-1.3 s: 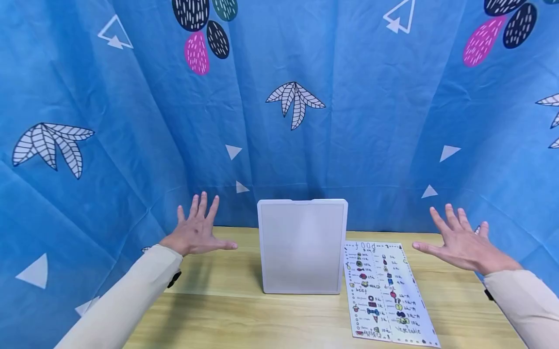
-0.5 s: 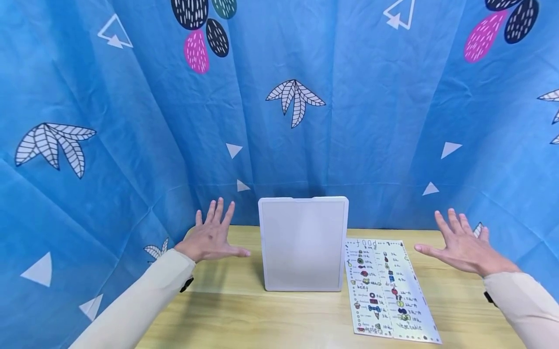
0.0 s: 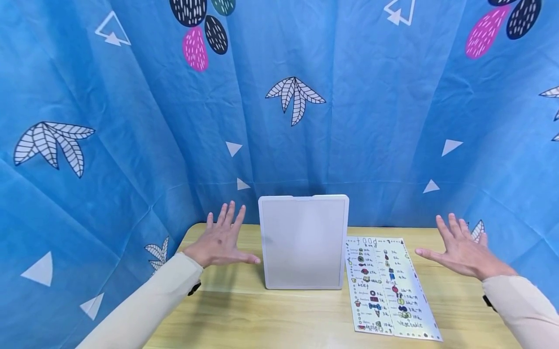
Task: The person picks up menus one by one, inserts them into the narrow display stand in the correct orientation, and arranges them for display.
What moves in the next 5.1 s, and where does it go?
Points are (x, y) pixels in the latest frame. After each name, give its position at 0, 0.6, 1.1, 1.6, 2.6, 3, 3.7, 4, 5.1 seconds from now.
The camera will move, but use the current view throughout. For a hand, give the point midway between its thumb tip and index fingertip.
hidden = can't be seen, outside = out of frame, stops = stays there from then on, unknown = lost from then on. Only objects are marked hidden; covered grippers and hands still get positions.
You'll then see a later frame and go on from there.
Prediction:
right hand: (427, 231) (426, 237) (426, 239) (425, 242) (424, 249) (421, 252) (419, 254) (417, 255) (413, 260)

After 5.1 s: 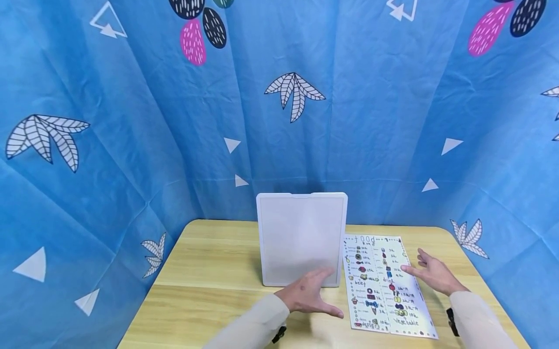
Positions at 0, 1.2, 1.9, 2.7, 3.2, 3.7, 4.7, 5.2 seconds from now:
hand-drawn paper food menu: (383, 281) (384, 282) (381, 283) (385, 277) (388, 269) (388, 263) (390, 250) (391, 241)
left hand: (337, 292) (351, 296) (353, 294) (348, 285) (344, 281) (341, 274) (341, 257) (340, 248)
right hand: (410, 259) (406, 266) (406, 269) (416, 268) (418, 264) (423, 260) (432, 247) (435, 240)

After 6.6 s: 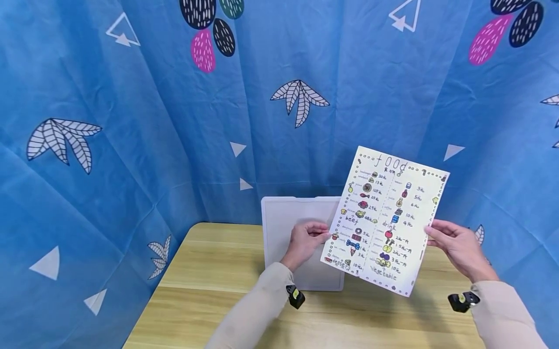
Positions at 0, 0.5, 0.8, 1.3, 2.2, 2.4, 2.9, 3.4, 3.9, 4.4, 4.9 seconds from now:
hand-drawn paper food menu: (383, 222) (367, 212) (362, 207) (356, 195) (344, 173) (341, 169) (331, 159) (324, 148) (320, 139) (316, 132) (312, 125)
left hand: (327, 233) (316, 226) (309, 220) (301, 208) (288, 189) (285, 185) (276, 178) (270, 169) (265, 161) (261, 155) (256, 148)
right hand: (424, 228) (402, 232) (396, 230) (390, 219) (376, 198) (372, 194) (364, 186) (358, 171) (354, 165) (350, 158) (345, 156)

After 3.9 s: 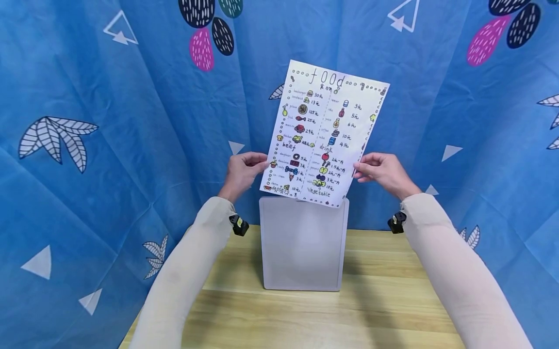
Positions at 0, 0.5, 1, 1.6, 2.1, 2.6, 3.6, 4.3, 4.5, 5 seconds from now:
hand-drawn paper food menu: (319, 139) (315, 131) (311, 125) (310, 125) (310, 125) (310, 123) (311, 124) (313, 128) (314, 130) (315, 132)
left hand: (264, 161) (260, 154) (254, 148) (254, 147) (254, 147) (253, 146) (254, 146) (257, 152) (259, 155) (262, 159)
right hand: (353, 165) (349, 158) (344, 156) (341, 156) (341, 157) (339, 157) (341, 156) (344, 159) (346, 159) (349, 160)

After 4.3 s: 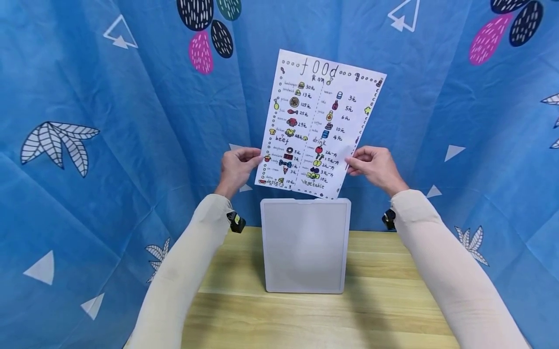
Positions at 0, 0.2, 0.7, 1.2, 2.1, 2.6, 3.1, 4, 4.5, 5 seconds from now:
hand-drawn paper food menu: (313, 130) (314, 132) (316, 134) (315, 138) (313, 140) (309, 143) (307, 146) (306, 151) (306, 152) (307, 157)
left hand: (257, 154) (259, 157) (262, 162) (264, 167) (263, 169) (263, 175) (262, 178) (261, 172) stops
right hand: (344, 160) (346, 161) (350, 161) (352, 162) (350, 162) (347, 162) (346, 165) (345, 163) (345, 147) (346, 154)

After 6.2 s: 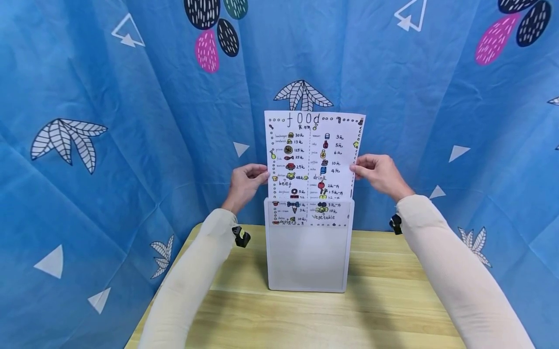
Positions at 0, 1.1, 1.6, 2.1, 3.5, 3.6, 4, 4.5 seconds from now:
hand-drawn paper food menu: (311, 172) (311, 176) (310, 181) (309, 187) (309, 197) (309, 198) (309, 202) (309, 206)
left hand: (265, 171) (264, 158) (264, 163) (263, 169) (263, 163) (263, 164) (263, 169) (264, 173)
right hand: (349, 169) (353, 144) (352, 150) (350, 156) (351, 152) (351, 154) (351, 159) (350, 165)

